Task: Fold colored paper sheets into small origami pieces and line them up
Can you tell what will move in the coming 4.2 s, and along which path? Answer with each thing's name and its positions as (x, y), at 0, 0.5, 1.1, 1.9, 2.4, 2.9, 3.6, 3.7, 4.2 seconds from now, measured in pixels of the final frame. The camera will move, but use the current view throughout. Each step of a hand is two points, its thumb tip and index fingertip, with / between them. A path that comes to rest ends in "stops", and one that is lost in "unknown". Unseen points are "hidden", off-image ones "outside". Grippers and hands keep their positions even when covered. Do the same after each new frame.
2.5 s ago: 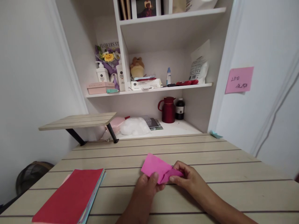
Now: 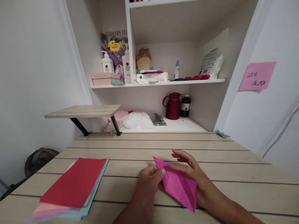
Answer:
magenta origami paper: (178, 185) (168, 170) (171, 173) (171, 174) (179, 167) (176, 170) stops
left hand: (166, 169)/(165, 172) (165, 168)/(164, 166) (170, 171)/(170, 169) (167, 177)/(167, 185) (160, 165)/(160, 171) (167, 169)/(167, 175) (167, 169)/(165, 174) (166, 169)/(165, 175) (166, 168)/(164, 177)
right hand: (178, 185)/(170, 169) (178, 174)/(177, 177) (175, 172)/(176, 164) (174, 177)/(173, 170) (179, 165)/(185, 172) (176, 168)/(182, 175) (175, 168)/(183, 175) (176, 168)/(183, 175) (192, 157)/(178, 158)

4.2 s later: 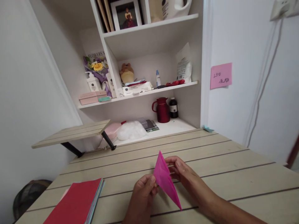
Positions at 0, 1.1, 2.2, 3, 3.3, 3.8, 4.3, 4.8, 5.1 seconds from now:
magenta origami paper: (165, 178) (171, 188) (171, 186) (181, 209) (177, 203) (178, 202) (176, 203) (176, 199) (174, 200)
left hand: (157, 177)/(156, 187) (161, 181)/(159, 190) (160, 180)/(160, 190) (165, 189)/(167, 187) (163, 192)/(165, 186) (165, 196)/(173, 191) (158, 195)/(170, 193) (168, 199)/(176, 198) (163, 195)/(169, 198)
right hand: (176, 161)/(166, 165) (176, 172)/(170, 161) (174, 177)/(169, 161) (180, 197)/(170, 186) (177, 193)/(173, 190) (177, 190)/(176, 189) (183, 196)/(177, 199) (184, 194)/(176, 194) (177, 190)/(180, 193)

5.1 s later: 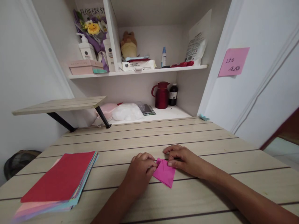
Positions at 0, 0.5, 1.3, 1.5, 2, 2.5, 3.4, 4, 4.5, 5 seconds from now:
magenta origami paper: (164, 172) (164, 173) (164, 173) (164, 175) (165, 184) (167, 187) (167, 187) (159, 157) (158, 156) (158, 163)
left hand: (155, 168)/(160, 171) (151, 165)/(160, 156) (153, 160)/(156, 149) (155, 167)/(156, 151) (158, 166)/(159, 167) (161, 187)/(157, 175) (163, 187)/(159, 177) (155, 155)/(152, 158) (157, 157)/(152, 158) (149, 164)/(156, 160)
right hand: (169, 165)/(171, 167) (168, 165)/(168, 162) (168, 165)/(167, 162) (165, 167)/(164, 164) (162, 175)/(160, 164) (164, 179)/(162, 168) (166, 175)/(165, 172) (159, 165)/(157, 152) (158, 162)/(158, 156) (161, 160)/(162, 165)

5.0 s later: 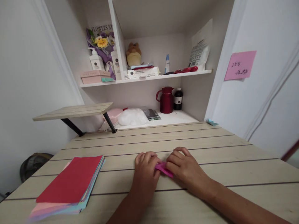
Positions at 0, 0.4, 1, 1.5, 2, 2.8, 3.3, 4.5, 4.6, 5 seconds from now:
magenta origami paper: (164, 169) (164, 169) (166, 165) (167, 168) (169, 171) (173, 170) (170, 172) (161, 169) (161, 167) (161, 161)
left hand: (156, 170)/(162, 166) (162, 179)/(164, 176) (159, 171)/(161, 171) (161, 170)/(160, 176) (162, 168)/(160, 177) (167, 177)/(176, 176) (168, 187)/(172, 179) (156, 179)/(157, 179) (157, 176)/(158, 177) (153, 158)/(151, 155)
right hand: (168, 166)/(169, 172) (172, 172)/(170, 173) (170, 164)/(174, 170) (175, 170)/(172, 168) (171, 165)/(176, 171) (180, 163)/(178, 160) (183, 170)/(174, 166) (167, 178)/(161, 166) (165, 179)/(160, 165) (164, 162)/(166, 167)

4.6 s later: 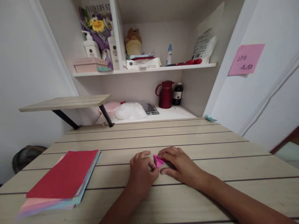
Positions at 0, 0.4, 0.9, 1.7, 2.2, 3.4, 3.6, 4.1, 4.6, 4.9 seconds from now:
magenta origami paper: (159, 162) (159, 155) (163, 156) (165, 159) stops
left hand: (155, 171)/(156, 172) (152, 153)/(149, 150) (163, 154)/(159, 157) (160, 154)/(159, 166) (159, 153)/(159, 166) stops
right hand: (162, 173)/(158, 160) (163, 157)/(164, 162) (166, 151)/(169, 161) (176, 156)/(165, 147) (171, 165)/(164, 147) (171, 161)/(166, 152) (171, 162)/(166, 152) (171, 161)/(165, 153) (171, 163)/(165, 151) (171, 162)/(165, 149)

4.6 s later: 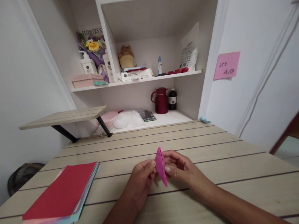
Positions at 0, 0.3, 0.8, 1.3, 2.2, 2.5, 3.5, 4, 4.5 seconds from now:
magenta origami paper: (161, 166) (161, 165) (165, 165) (167, 170) (164, 178) (167, 181) (161, 179) (161, 178) (159, 174)
left hand: (156, 161)/(156, 172) (156, 160)/(155, 172) (158, 162)/(159, 171) (160, 166)/(161, 170) (158, 175)/(158, 172) (163, 183)/(165, 179) (155, 186)/(160, 180) (157, 180)/(159, 182) (155, 180)/(157, 175)
right hand: (165, 169)/(160, 158) (166, 169)/(160, 156) (165, 164)/(161, 157) (165, 169)/(168, 167) (170, 176)/(167, 174) (170, 176)/(166, 174) (168, 178)/(164, 176) (169, 179)/(163, 173) (166, 179)/(163, 174)

